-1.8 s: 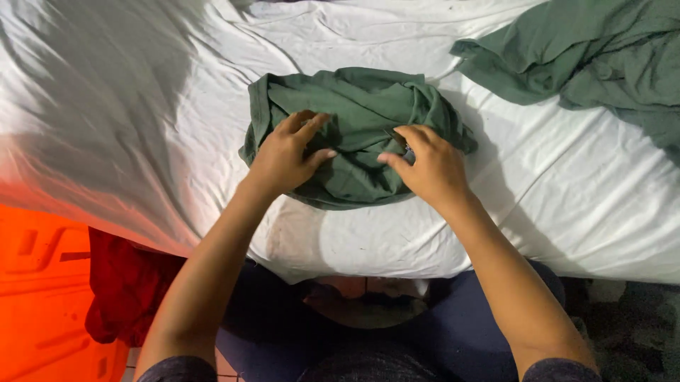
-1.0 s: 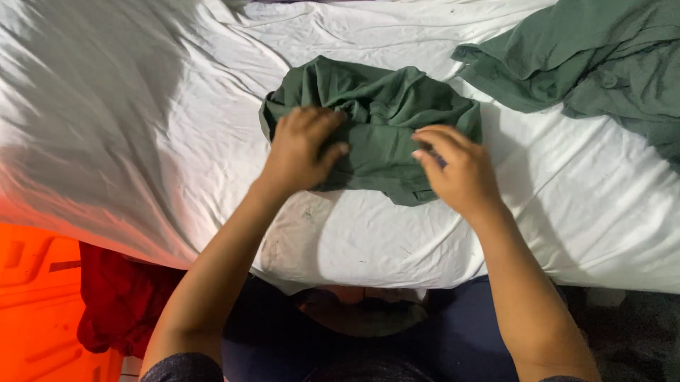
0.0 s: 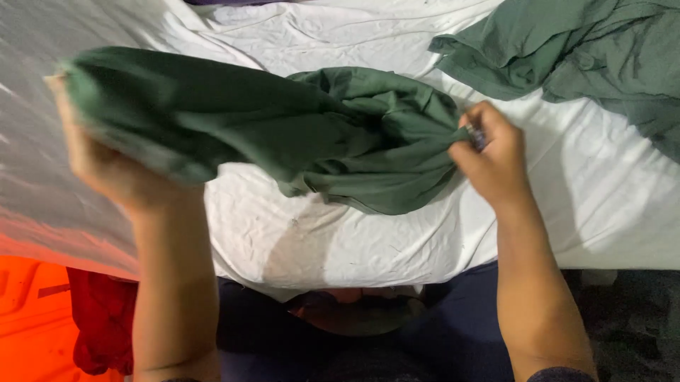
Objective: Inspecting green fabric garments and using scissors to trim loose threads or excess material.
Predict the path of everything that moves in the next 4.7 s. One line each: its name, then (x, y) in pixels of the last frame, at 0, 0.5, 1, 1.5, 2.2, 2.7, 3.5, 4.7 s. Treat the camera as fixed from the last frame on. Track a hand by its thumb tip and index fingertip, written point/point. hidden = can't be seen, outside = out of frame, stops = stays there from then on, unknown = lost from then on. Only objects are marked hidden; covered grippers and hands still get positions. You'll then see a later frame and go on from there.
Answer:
green T-shirt: (319, 133) (354, 144) (359, 144) (331, 159) (348, 167) (344, 166) stops
purple-handled thread snips: (476, 136) (419, 147) (419, 145) (517, 103) (443, 192) (402, 162) (391, 167) (491, 161)
left hand: (60, 91)/(110, 85) (310, 151)/(303, 105) (330, 165)/(324, 133) (136, 171)/(149, 154) (271, 119)/(284, 124) (294, 155)/(286, 143) (315, 185)/(311, 155) (328, 201)/(330, 196)
right hand: (458, 142)/(464, 133) (413, 152)/(414, 129) (402, 154)/(421, 123) (491, 104)/(493, 105) (435, 204)/(440, 204) (403, 169)/(399, 153) (374, 172)/(388, 136) (472, 173)/(460, 170)

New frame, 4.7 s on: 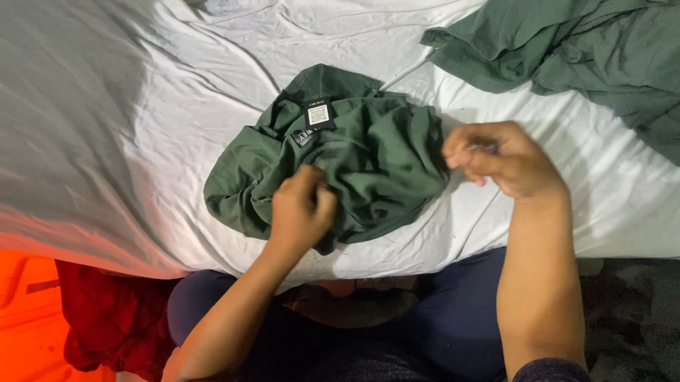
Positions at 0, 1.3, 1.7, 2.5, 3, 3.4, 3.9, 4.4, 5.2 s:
green T-shirt: (335, 157) (342, 166) (347, 167) (332, 155) (337, 155) (343, 159) (345, 157) (345, 152) (325, 125)
purple-handled thread snips: (480, 147) (482, 124) (550, 97) (439, 149) (403, 165) (510, 119) (485, 78) (434, 156) (436, 153)
left hand: (321, 190)/(323, 185) (300, 174)/(307, 176) (288, 165)/(289, 166) (374, 223)/(380, 211) (283, 184)/(287, 176) (258, 158)/(258, 156) (227, 106)/(209, 66) (245, 157)/(245, 146) (292, 166)/(288, 166)
right hand: (462, 160)/(451, 157) (464, 130)/(467, 118) (515, 100)/(531, 102) (430, 155)/(422, 143) (389, 179)/(394, 142) (473, 111)/(481, 108) (458, 61)/(456, 61) (425, 160)/(411, 147) (409, 149)/(412, 142)

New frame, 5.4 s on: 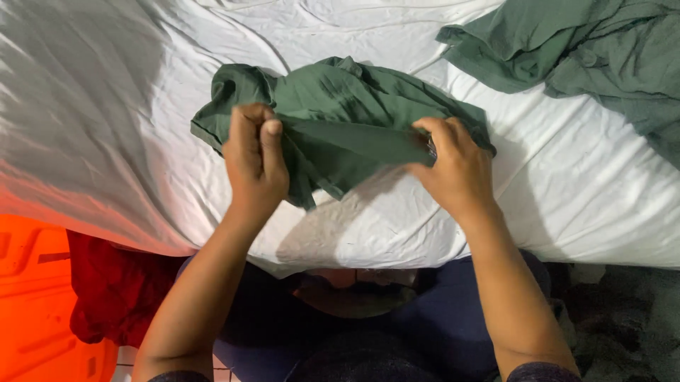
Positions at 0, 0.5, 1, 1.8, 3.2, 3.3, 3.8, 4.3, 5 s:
green T-shirt: (342, 122) (361, 101) (345, 51) (340, 24) (336, 123) (336, 125) (336, 106) stops
purple-handled thread snips: (430, 145) hidden hidden hidden (435, 164) (416, 182) (437, 157) (420, 150) (404, 168)
left hand: (270, 118)/(274, 120) (221, 107)/(207, 62) (167, 5)/(184, 14) outside (237, 134)/(237, 128) (222, 134)/(221, 128) (240, 155)/(236, 114) (233, 132)/(230, 139) (245, 182)/(251, 174)
right hand: (407, 168)/(420, 125) (534, 88)/(547, 77) (517, 67)/(519, 36) outside (418, 181)/(421, 160) (407, 202)/(403, 179) (417, 168)/(427, 150) (411, 167)/(424, 141) (398, 178)/(403, 169)

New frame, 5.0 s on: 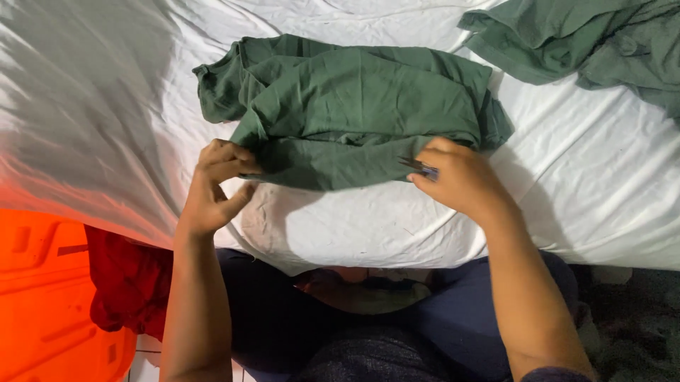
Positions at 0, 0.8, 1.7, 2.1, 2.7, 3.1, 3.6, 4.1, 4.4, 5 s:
green T-shirt: (351, 108) (347, 115) (352, 113) (354, 110) (357, 116) (358, 114) (357, 110) (365, 111) (361, 116) (359, 117)
purple-handled thread snips: (421, 168) (405, 151) (468, 149) (428, 157) (473, 134) (469, 134) (465, 131) (477, 121) stops
left hand: (257, 184)/(263, 175) (309, 184)/(327, 165) (317, 188)/(313, 186) (284, 153)/(286, 154) (265, 112)/(258, 114) (274, 132)/(269, 120) (418, 131)/(415, 120) (370, 133)/(369, 137) (327, 223)/(318, 220) (334, 189)/(329, 184)
right hand: (415, 178)/(420, 168) (389, 165)/(391, 165) (452, 151)/(452, 147) (425, 157)/(422, 141) (452, 159)/(459, 139) (456, 143)/(455, 139) (453, 145)/(452, 138) (462, 134)/(460, 129) (459, 131)/(461, 129) (465, 130)/(463, 129)

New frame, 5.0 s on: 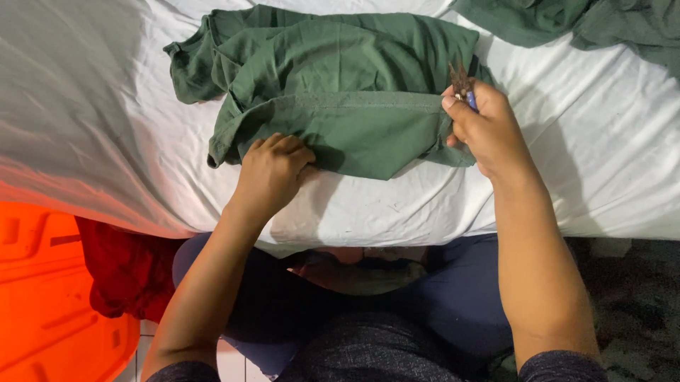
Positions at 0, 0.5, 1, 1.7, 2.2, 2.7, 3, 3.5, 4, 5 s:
purple-handled thread snips: (463, 88) (474, 83) (464, 94) (450, 112) (462, 108) (404, 145) (449, 112) (435, 130) (418, 134) (383, 133)
left hand: (315, 169)/(308, 163) (302, 174)/(327, 172) (414, 139)/(423, 96) (379, 119)/(384, 116) (379, 122)/(387, 117) (376, 132)/(388, 129) (368, 135)/(379, 132) (372, 138)/(380, 136) (385, 136)/(391, 132) (344, 159)/(352, 149)
right hand: (445, 99)/(444, 98) (455, 91)/(458, 93) (443, 103)/(444, 100) (416, 111)/(423, 101) (438, 95)/(435, 110) (394, 126)/(390, 130) (435, 104)/(433, 126) (418, 110)/(418, 121) (392, 137)/(397, 131) (362, 139)/(356, 119)

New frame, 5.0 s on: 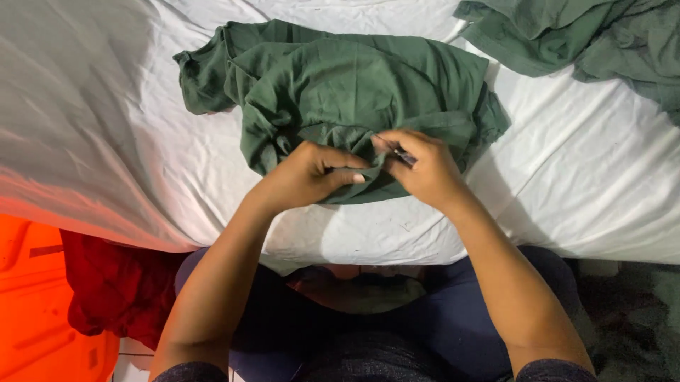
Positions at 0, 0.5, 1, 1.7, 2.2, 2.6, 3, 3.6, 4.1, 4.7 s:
purple-handled thread snips: (399, 154) (525, 107) (511, 121) (420, 164) (433, 145) (440, 137) (444, 139) (424, 161) (451, 146) (409, 178)
left hand: (364, 179)/(372, 170) (300, 136)/(289, 127) (330, 153)/(324, 151) (359, 181)/(357, 172) (340, 156)/(339, 146) (341, 153)/(336, 127) (326, 138)/(340, 132) (352, 173)/(367, 129) (350, 160)/(352, 142) (333, 156)/(335, 147)
right hand: (377, 159)/(374, 140) (492, 114)/(492, 124) (487, 108)/(496, 102) (379, 177)/(387, 142) (411, 147)/(407, 153) (418, 144)/(414, 152) (415, 155)/(413, 143) (393, 166)/(400, 157) (421, 153)/(411, 148) (394, 187)/(389, 184)

